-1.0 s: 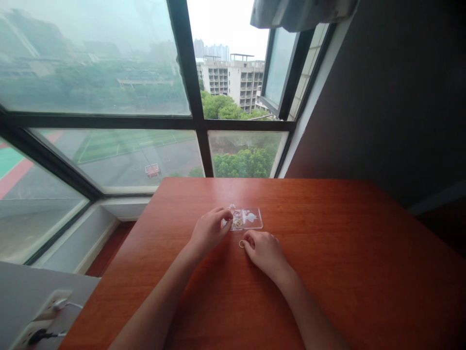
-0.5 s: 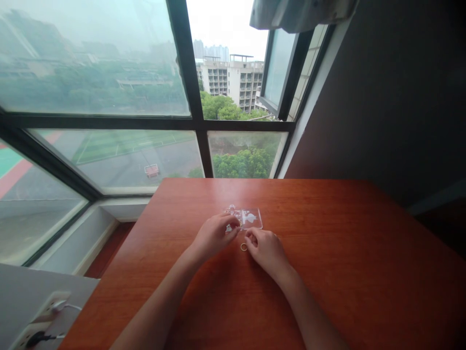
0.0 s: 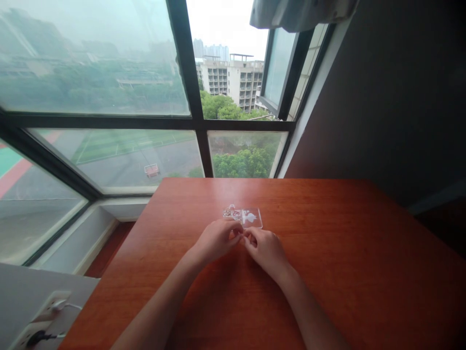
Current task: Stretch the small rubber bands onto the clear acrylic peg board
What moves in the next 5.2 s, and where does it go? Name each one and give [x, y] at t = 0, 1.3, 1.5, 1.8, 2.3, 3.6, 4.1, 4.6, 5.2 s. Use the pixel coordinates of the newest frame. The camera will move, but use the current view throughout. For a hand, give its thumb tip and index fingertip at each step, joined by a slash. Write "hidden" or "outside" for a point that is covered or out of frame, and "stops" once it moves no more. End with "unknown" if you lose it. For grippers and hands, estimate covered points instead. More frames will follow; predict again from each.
clear plastic hinged box: [241, 218] [241, 218] [241, 218] [241, 218] [241, 218] [241, 221] [242, 221] [243, 222] [267, 210]
left hand: [239, 235]/[242, 237] [231, 222]/[232, 223] [231, 222]/[233, 223] [233, 224]/[234, 227] [227, 228]/[224, 204] [244, 237]/[239, 212] [245, 237]/[240, 214] [240, 239]/[239, 210] [240, 237]/[241, 220]
right hand: [246, 239]/[245, 240] [252, 232]/[248, 228] [253, 233]/[248, 228] [252, 233]/[247, 229] [260, 225]/[264, 216] [247, 234]/[237, 225] [248, 233]/[238, 226] [248, 232]/[238, 226] [263, 220]/[272, 208]

